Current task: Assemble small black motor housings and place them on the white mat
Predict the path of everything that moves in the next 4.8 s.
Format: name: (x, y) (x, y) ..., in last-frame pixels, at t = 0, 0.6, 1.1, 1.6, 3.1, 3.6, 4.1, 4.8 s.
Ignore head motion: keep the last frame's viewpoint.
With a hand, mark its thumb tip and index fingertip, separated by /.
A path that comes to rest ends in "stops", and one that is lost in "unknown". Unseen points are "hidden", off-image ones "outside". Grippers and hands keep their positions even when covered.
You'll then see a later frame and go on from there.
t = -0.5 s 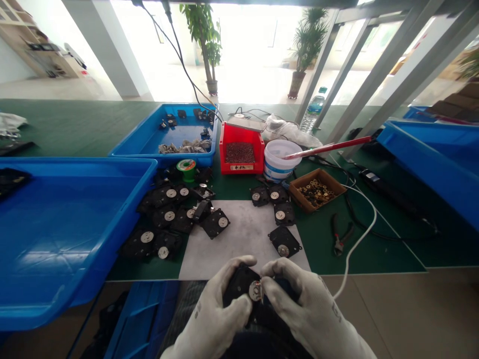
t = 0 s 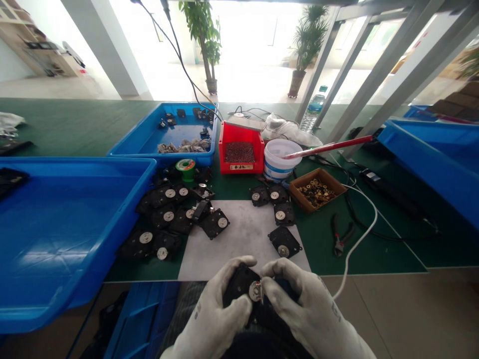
black motor housing: (245, 287) (246, 289) (248, 294) (248, 294) (247, 266) (244, 288) (243, 293) (241, 296)
blue connector with white cable: (280, 287) (285, 308) (288, 296) (287, 295) hidden (318, 249) stops
left hand: (249, 302)/(251, 265) (247, 301)/(250, 257) (249, 308)/(254, 262) (246, 309)/(254, 263) (240, 271)/(243, 240) (246, 310)/(248, 263) (240, 279)/(254, 261) (232, 258)/(268, 279)
right hand: (262, 280)/(260, 286) (274, 278)/(282, 295) (273, 281)/(276, 291) (271, 282)/(277, 294) (328, 200)/(341, 192) (233, 327)/(257, 283) (239, 295)/(264, 294) (242, 299)/(261, 305)

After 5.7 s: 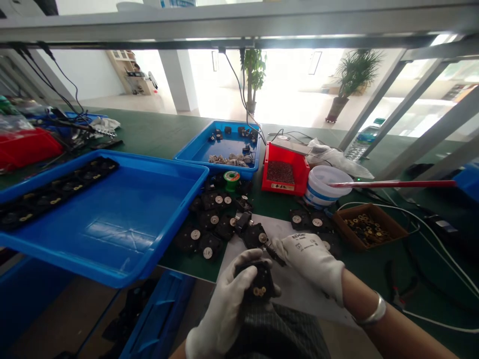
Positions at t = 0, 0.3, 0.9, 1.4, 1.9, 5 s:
black motor housing: (256, 283) (255, 271) (278, 285) (283, 292) (285, 287) (381, 197)
small black motor cover: (275, 255) (280, 236) stops
left hand: (253, 264)/(259, 253) (254, 293)/(251, 243) (279, 315)/(266, 254) (288, 325)/(284, 308) (282, 311)/(267, 259) (385, 200)/(364, 188)
right hand: (274, 240)/(284, 257) (289, 236)/(289, 247) (295, 279)/(283, 262) (300, 281)/(286, 268) (303, 279)/(292, 265) (400, 266)/(421, 241)

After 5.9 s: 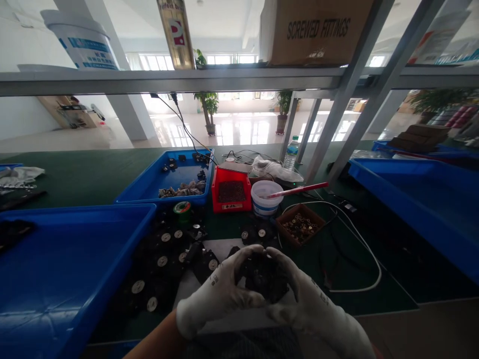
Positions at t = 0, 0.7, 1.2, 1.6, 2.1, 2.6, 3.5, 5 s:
black motor housing: (260, 275) (259, 259) (256, 257) (254, 253) (250, 248) (255, 253) (259, 262) (258, 260)
left hand: (269, 304)/(263, 249) (264, 277)/(250, 235) (261, 271)/(248, 235) (260, 268)/(245, 231) (258, 259)/(241, 226) (261, 266)/(245, 229) (266, 275)/(255, 242) (264, 271)/(256, 241)
right hand: (270, 307)/(267, 249) (314, 224)/(312, 226) (308, 226)/(311, 221) (307, 221)/(312, 222) (290, 272)/(292, 278) (292, 263)/(292, 270) (270, 252)/(270, 259) (284, 229)/(284, 232)

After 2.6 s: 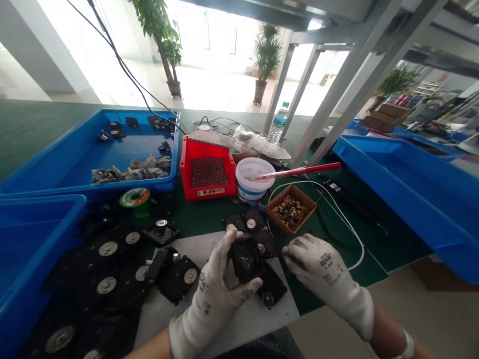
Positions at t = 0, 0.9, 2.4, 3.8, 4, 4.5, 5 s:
black motor housing: (246, 258) (253, 271) (252, 270) (241, 266) (243, 267) (243, 263) (242, 257)
left hand: (254, 272)/(231, 228) (262, 287)/(246, 245) (259, 282)/(248, 245) (254, 276)/(231, 240) (254, 279)/(234, 244) (254, 276)/(243, 252) (246, 271)/(244, 268)
right hand: (284, 255)/(283, 262) (265, 256)/(264, 264) (280, 223)/(279, 225) (257, 260)/(251, 257) (259, 263)/(249, 259) (256, 253)/(247, 239) (259, 243)/(252, 233)

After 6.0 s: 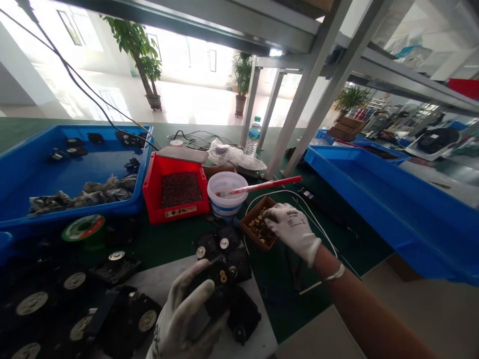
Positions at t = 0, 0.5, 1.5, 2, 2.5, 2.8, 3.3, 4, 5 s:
black motor housing: (216, 285) (219, 289) (220, 290) (219, 288) (222, 285) (221, 283) (217, 282) (198, 280) (201, 275)
red-handled brush: (263, 185) (263, 185) (263, 185) (263, 185) (263, 185) (263, 185) (263, 185) (261, 179) (262, 320)
small brass gear piece: hidden hidden hidden hidden (218, 277) (217, 275) (217, 274) (205, 268) hidden
left hand: (211, 300)/(211, 284) (211, 303)/(205, 274) (214, 306)/(199, 272) (215, 308)/(196, 273) (215, 308)/(209, 277) (215, 307)/(206, 287) (216, 308)/(218, 303) (203, 291)/(170, 262) (201, 284)/(175, 257)
right hand: (267, 218)/(265, 218) (253, 221)/(255, 219) (224, 271)/(219, 267) (227, 277)/(214, 271) (221, 269)/(217, 258) (224, 265)/(218, 254) (224, 267)/(214, 263) (243, 169)/(243, 180) (264, 310)/(258, 319)

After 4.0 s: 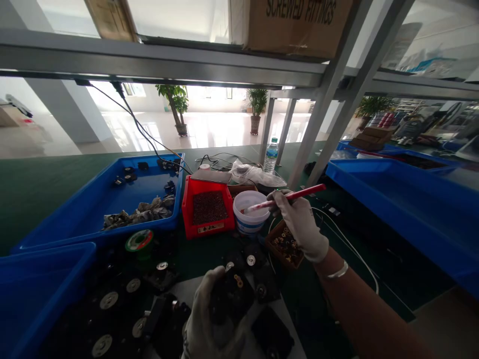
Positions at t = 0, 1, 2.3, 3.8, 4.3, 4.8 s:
black motor housing: (231, 293) (229, 291) (212, 283) hidden hidden (226, 345)
red-handled brush: (284, 198) (305, 318) (301, 198) (287, 203) stops
small brass gear piece: (239, 281) hidden (215, 270) hidden hidden hidden
crumpled grey bundle: (138, 214) (138, 214) (138, 214) (130, 214) (132, 210) (124, 213)
left hand: (237, 304)/(211, 272) (234, 297)/(215, 268) (219, 295)/(178, 270) unknown
right hand: (267, 191)/(267, 200) (300, 316)/(296, 326) (280, 188)/(281, 198) (129, 210)/(137, 200) unknown

